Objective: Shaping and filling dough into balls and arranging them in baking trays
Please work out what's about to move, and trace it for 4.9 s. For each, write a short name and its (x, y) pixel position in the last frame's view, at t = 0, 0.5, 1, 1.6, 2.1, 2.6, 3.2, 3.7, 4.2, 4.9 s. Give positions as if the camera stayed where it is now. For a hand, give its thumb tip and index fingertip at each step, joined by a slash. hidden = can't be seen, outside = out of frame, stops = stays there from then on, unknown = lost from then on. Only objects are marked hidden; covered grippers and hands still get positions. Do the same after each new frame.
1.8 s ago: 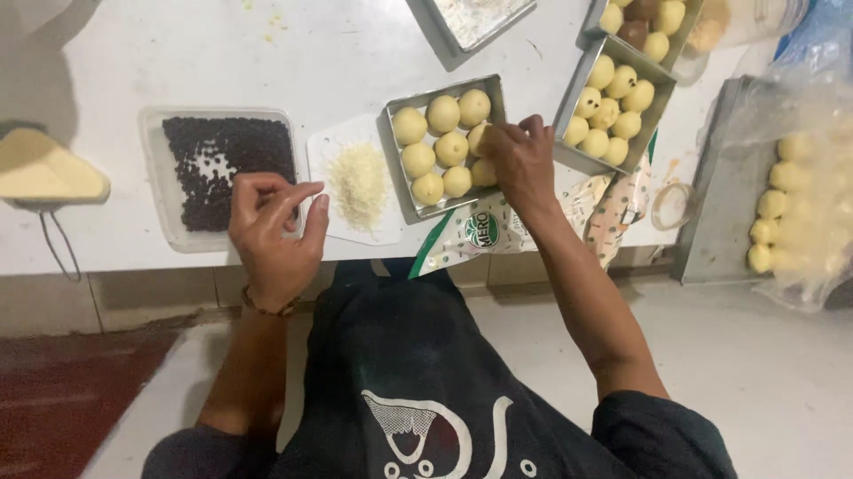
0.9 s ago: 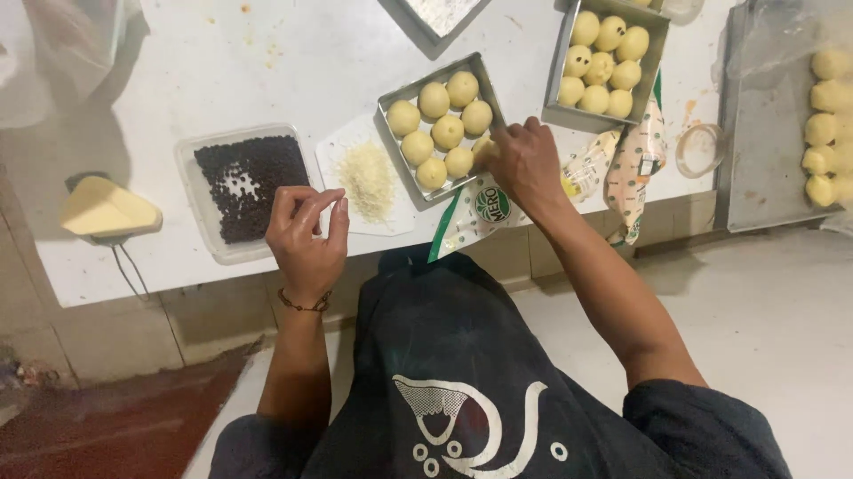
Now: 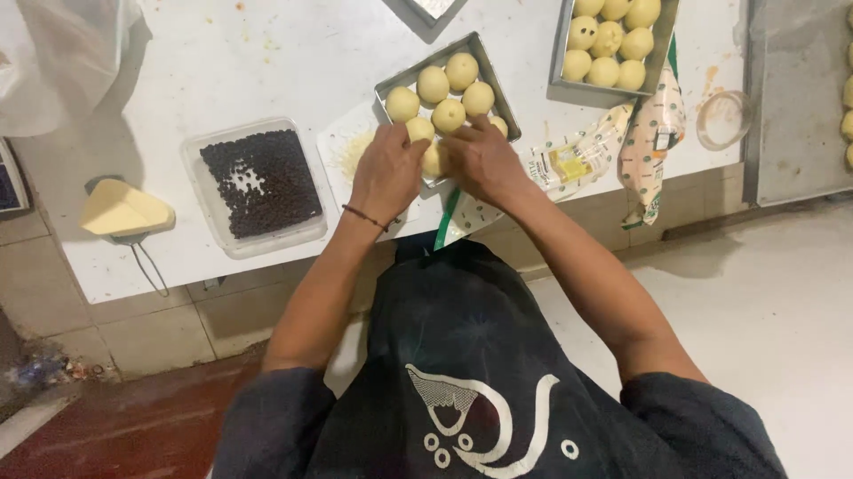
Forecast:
yellow dough piece: outside outside outside outside outside outside outside outside (845, 167) (625, 203)
piping bag with orange label: (653, 140) (653, 140) (653, 140) (653, 140) (653, 140) (636, 143) (701, 75) (685, 109) stops
left hand: (418, 158)/(422, 150) (408, 172)/(414, 170) (422, 140)/(417, 139) (397, 108)/(395, 113) (404, 127)/(401, 109) (629, 216)/(625, 196) (737, 146)/(708, 92) (690, 240)/(689, 220) (706, 239)/(710, 214) (632, 211)/(606, 164)
right hand: (443, 164)/(445, 152) (445, 174)/(448, 164) (439, 166)/(435, 153) (424, 151)/(422, 138) (522, 166)/(522, 140) (645, 215)/(690, 174) (722, 152)/(725, 118) (849, 161)/outside (843, 184)/outside (699, 208)/(729, 154)

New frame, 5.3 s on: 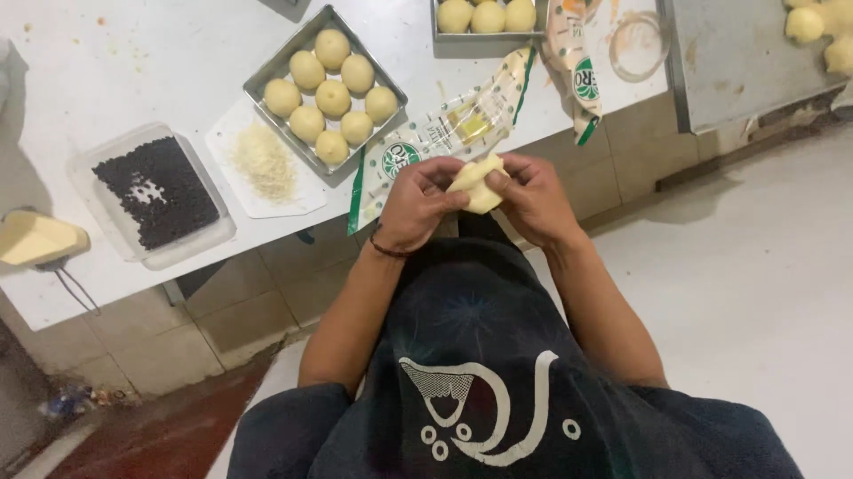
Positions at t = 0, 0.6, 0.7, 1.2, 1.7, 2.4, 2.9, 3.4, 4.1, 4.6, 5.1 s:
yellow dough piece: (477, 184) (496, 193) (508, 197) (590, 182) (644, 181) (673, 227) (685, 226) (632, 214) (631, 199) (602, 204) (580, 204)
piping bag with orange label: (573, 33) (573, 33) (573, 33) (573, 33) (573, 33) (573, 33) (573, 33) (573, 33) (549, 62) (578, 62) (577, 60)
left hand: (474, 196)/(467, 164) (484, 194)/(480, 160) (496, 198)/(497, 143) (584, 189)/(578, 178) (638, 182)/(628, 177) (662, 229)/(643, 201) (697, 243)/(700, 240) (631, 212)/(619, 202) (548, 39)/(603, 5) (568, 59)/(601, 53) (590, 42)/(583, 37)
right hand: (487, 173)/(482, 163) (496, 206)/(529, 151) (517, 199)/(519, 168) (584, 191)/(620, 135) (646, 166)/(617, 147) (658, 238)/(651, 216) (687, 186)/(640, 209) (627, 224)/(611, 201) (639, 203)/(626, 192) (611, 203)/(601, 197) (587, 200)/(577, 194)

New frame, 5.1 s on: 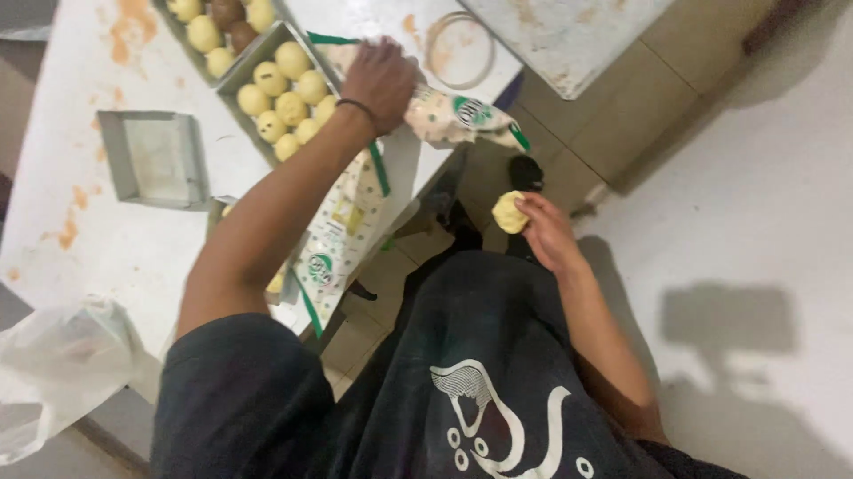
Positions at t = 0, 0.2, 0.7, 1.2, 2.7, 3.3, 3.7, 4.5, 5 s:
yellow dough piece: (510, 212) (523, 217) (526, 204) (516, 179) (523, 140) (526, 107) (554, 69) (453, 187) (372, 241)
piping bag with orange label: (411, 98) (406, 96) (387, 93) (366, 110) (418, 129) (407, 122) (395, 122) (365, 106) (365, 106)
round clear plastic lid: (458, 51) (458, 51) (404, 65) (413, 24) stops
left hand: (406, 80)/(404, 75) (426, 129)/(455, 99) (404, 99)/(403, 100) (422, 139)/(432, 130) (483, 152)/(484, 142) (470, 131)/(470, 126) (492, 112)/(465, 93) (431, 184)/(434, 172) (347, 247)/(358, 231)
right hand: (520, 201)/(513, 195) (531, 206)/(526, 203) (527, 192)/(524, 190) (528, 166)/(520, 166) (543, 150)/(524, 126) (553, 115)/(528, 93) (591, 78)/(558, 45) (469, 175)/(448, 161) (378, 234)/(372, 213)

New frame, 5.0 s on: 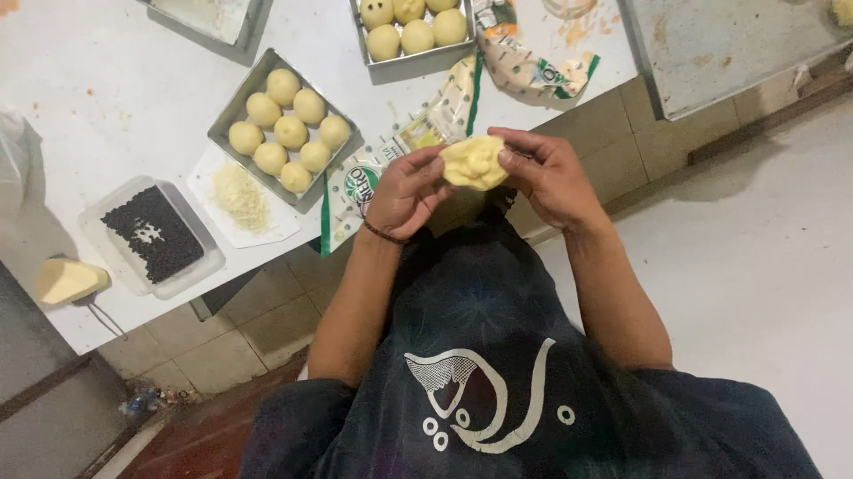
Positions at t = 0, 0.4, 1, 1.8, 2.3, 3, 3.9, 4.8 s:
yellow dough piece: (473, 162) (409, 169) (361, 145) (359, 186) (354, 203) (392, 189) (528, 213) (478, 132)
left hand: (440, 159)/(451, 149) (375, 163)/(385, 154) (331, 153)/(337, 142) (344, 177)/(336, 169) (357, 214)/(354, 213) (382, 211)/(376, 191) (510, 215)/(512, 187) (473, 141)/(477, 134)
right hand: (497, 155)/(489, 134) (438, 161)/(443, 131) (387, 157)/(408, 116) (378, 188)/(385, 131) (367, 208)/(366, 149) (409, 187)/(415, 167) (505, 236)/(456, 123) (482, 57)/(411, 120)

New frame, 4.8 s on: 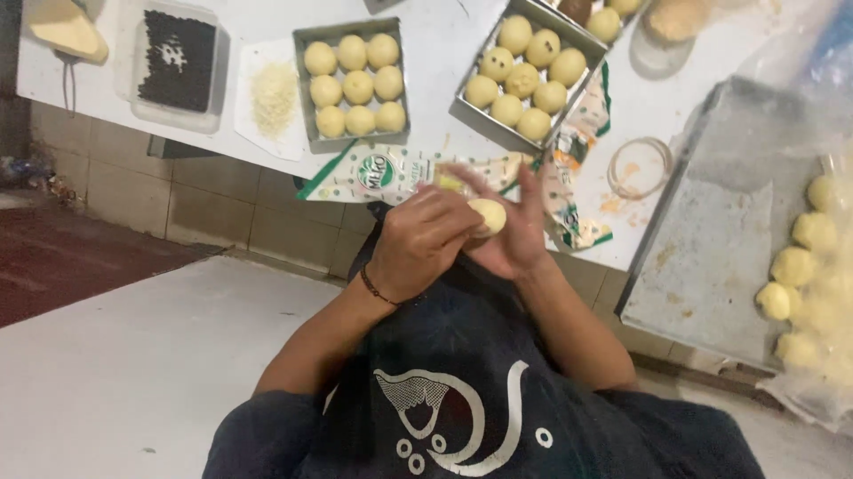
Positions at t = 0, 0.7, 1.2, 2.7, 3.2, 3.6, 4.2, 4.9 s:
yellow dough piece: (485, 217) (375, 95) outside outside outside outside outside outside
left hand: (477, 220)/(483, 219) (354, 79)/(363, 95) (204, 1)/outside (143, 20)/(148, 18) (143, 24)/(142, 17) (143, 22)/(146, 19) (382, 210)/(394, 189) (490, 277)/(501, 250)
right hand: (531, 171)/(448, 166) (404, 91)/(379, 90) outside outside outside outside (573, 261)/(581, 253) (751, 285)/(805, 316)

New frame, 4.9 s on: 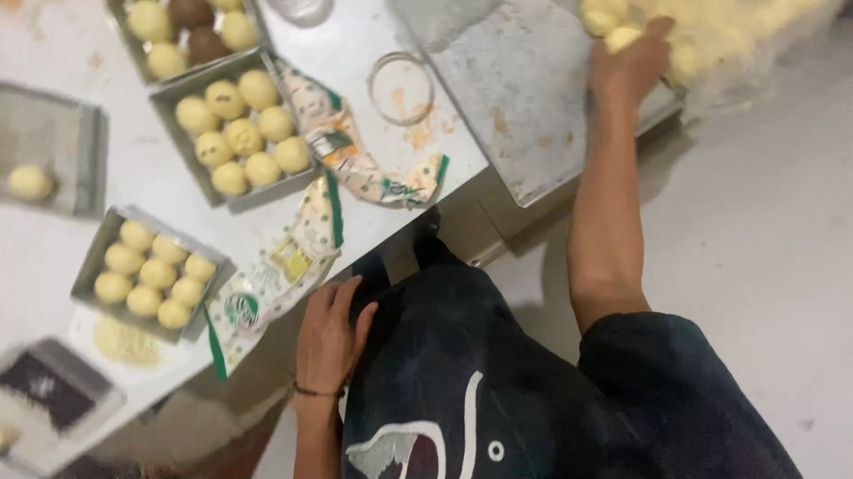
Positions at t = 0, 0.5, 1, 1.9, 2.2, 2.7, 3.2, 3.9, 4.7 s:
yellow dough piece: (624, 40) (431, 271) (363, 299) (278, 391) (307, 394) (380, 355) (480, 278) (486, 237) (486, 214)
piping bag with orange label: (336, 146) (336, 146) (336, 146) (336, 146) (336, 146) (336, 146) (336, 146) (344, 141) (408, 194)
left hand: (373, 304)/(359, 277) (429, 278)/(414, 249) (363, 330)/(304, 268) (265, 414)/(243, 354) (300, 398)/(303, 383) (376, 360)/(371, 348) (493, 337)/(471, 281) (412, 193)/(403, 167) (480, 234)/(454, 227)
right hand: (604, 40)/(666, 19) (443, 292)/(437, 212) (378, 296)/(371, 241) (310, 370)/(313, 334) (331, 377)/(337, 323) (400, 336)/(400, 325) (481, 269)/(475, 246) (486, 226)/(476, 218) (496, 218)/(485, 197)

